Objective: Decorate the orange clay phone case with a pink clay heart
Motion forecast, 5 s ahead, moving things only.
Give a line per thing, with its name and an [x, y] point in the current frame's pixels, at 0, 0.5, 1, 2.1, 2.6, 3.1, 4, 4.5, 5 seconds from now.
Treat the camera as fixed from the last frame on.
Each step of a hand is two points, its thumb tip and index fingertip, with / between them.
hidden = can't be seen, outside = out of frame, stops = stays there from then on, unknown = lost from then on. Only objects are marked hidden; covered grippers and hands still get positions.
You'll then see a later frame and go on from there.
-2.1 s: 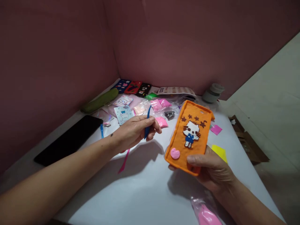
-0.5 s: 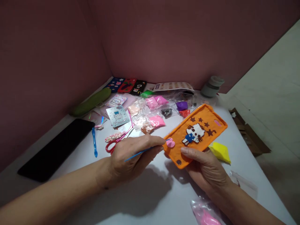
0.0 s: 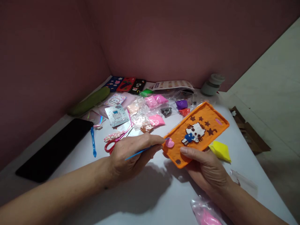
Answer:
blue plastic sculpting knife: [145, 150] [146, 152] [145, 153] [146, 133] stops
left hand: [159, 148]/[169, 144] [159, 149]/[169, 145] [158, 149]/[168, 146] [159, 134]/[160, 138] stops

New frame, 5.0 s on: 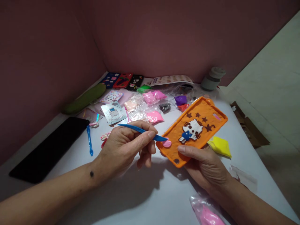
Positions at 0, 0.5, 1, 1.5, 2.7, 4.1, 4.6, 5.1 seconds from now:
orange clay phone case: [192, 131] [192, 132] [192, 132] [192, 132] [191, 132] [187, 136] [185, 139] [187, 136]
blue plastic sculpting knife: [142, 131] [143, 131] [143, 131] [145, 134] [145, 135] [152, 159] [150, 144] [148, 133]
left hand: [156, 132]/[158, 137] [156, 131]/[158, 135] [157, 133]/[158, 138] [158, 136]/[159, 140] [159, 138]/[160, 151] [165, 157]/[157, 176] unknown
right hand: [178, 145]/[177, 124] [179, 145]/[179, 125] [179, 145]/[178, 124] [178, 145]/[179, 119] [177, 146]/[178, 121] [177, 147]/[173, 137] [177, 148]/[176, 131] [174, 153]/[173, 135]

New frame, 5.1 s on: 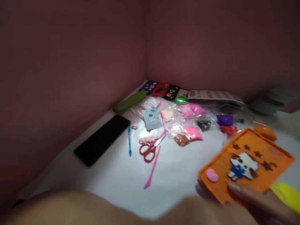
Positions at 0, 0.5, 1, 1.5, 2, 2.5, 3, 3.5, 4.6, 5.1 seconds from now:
orange clay phone case: [244, 167] [247, 165] [252, 164] [242, 160] [236, 212] [227, 214] outside outside [218, 213] [218, 203]
blue plastic sculpting knife: [198, 151] [193, 140] [193, 145] [186, 131] [192, 136] [197, 146] [206, 160] [208, 162] [205, 162] [198, 145]
left hand: [209, 181]/[212, 183] [207, 148]/[200, 158] [214, 170]/[203, 161] [199, 148]/[194, 144] [199, 156]/[208, 142] [213, 165]/[211, 153] [220, 192]/[217, 172] [219, 195]/[217, 175] [218, 195]/[214, 173] [205, 149]/[201, 157]
right hand: [227, 184]/[216, 158] [234, 173]/[231, 147] [234, 170]/[232, 146] [289, 186]/[261, 148] [281, 171]/[224, 181] [230, 184]/[205, 168] [228, 188]/[223, 183] [222, 183]/[219, 183] [219, 187]/[210, 171] [220, 172]/[212, 164]

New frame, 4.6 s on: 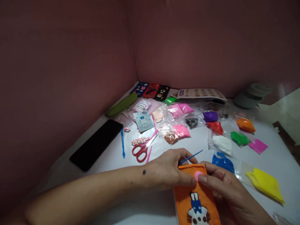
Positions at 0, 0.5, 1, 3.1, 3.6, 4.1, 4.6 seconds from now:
orange clay phone case: [196, 200] [197, 192] [197, 192] [191, 187] stops
blue plastic sculpting knife: [189, 158] [182, 144] [182, 141] [184, 149] [185, 150] [187, 146] [186, 144]
left hand: [198, 185]/[197, 167] [188, 147]/[186, 154] [186, 145]/[188, 156] [187, 156]/[189, 160] [188, 156]/[190, 159] [187, 151]/[185, 160] [184, 148]/[186, 159]
right hand: [197, 179]/[192, 166] [201, 166]/[196, 160] [201, 167]/[197, 160] [212, 165]/[209, 158] [203, 165]/[197, 155] [202, 168]/[198, 162] [204, 167]/[197, 159]

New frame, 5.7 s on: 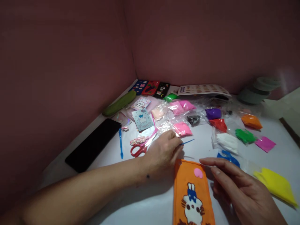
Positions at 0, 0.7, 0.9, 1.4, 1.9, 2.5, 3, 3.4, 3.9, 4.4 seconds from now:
orange clay phone case: [193, 198] [193, 198] [193, 198] [193, 198] [193, 198] [193, 198] [193, 198] [193, 198] [193, 198] [202, 193]
blue plastic sculpting knife: [186, 142] [181, 143] [181, 143] [184, 148] [185, 148] [186, 149] [181, 149] [180, 148] [173, 162] [176, 143]
left hand: [180, 146]/[181, 150] [177, 146]/[179, 144] [177, 145]/[178, 145] [181, 149]/[183, 146] [182, 150]/[182, 150] [182, 147]/[181, 149] [173, 150]/[177, 152] [167, 150]/[171, 149] [178, 158]/[175, 170] [179, 141]/[171, 151]
right hand: [207, 167]/[201, 161] outside/[293, 176] [243, 176]/[237, 173] [207, 174]/[196, 161] [202, 173]/[193, 161] [205, 171]/[195, 159] [208, 168]/[199, 160] [204, 170]/[198, 169] [212, 171]/[203, 161] [211, 176]/[201, 154]

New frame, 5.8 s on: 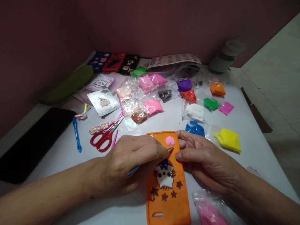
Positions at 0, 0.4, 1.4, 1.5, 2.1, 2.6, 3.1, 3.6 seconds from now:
blue plastic sculpting knife: [149, 162] [150, 161] [151, 164] [152, 164] [153, 167] stops
left hand: [160, 158]/[173, 161] [158, 158]/[172, 158] [160, 159]/[175, 161] [160, 159]/[177, 160] [161, 162]/[171, 158] [159, 165]/[173, 159] stops
right hand: [176, 162]/[170, 141] [177, 163]/[165, 137] [177, 164]/[166, 136] [177, 165]/[166, 137] [177, 163]/[168, 138] [176, 161]/[167, 136] [176, 162]/[167, 136] [177, 164]/[169, 141]

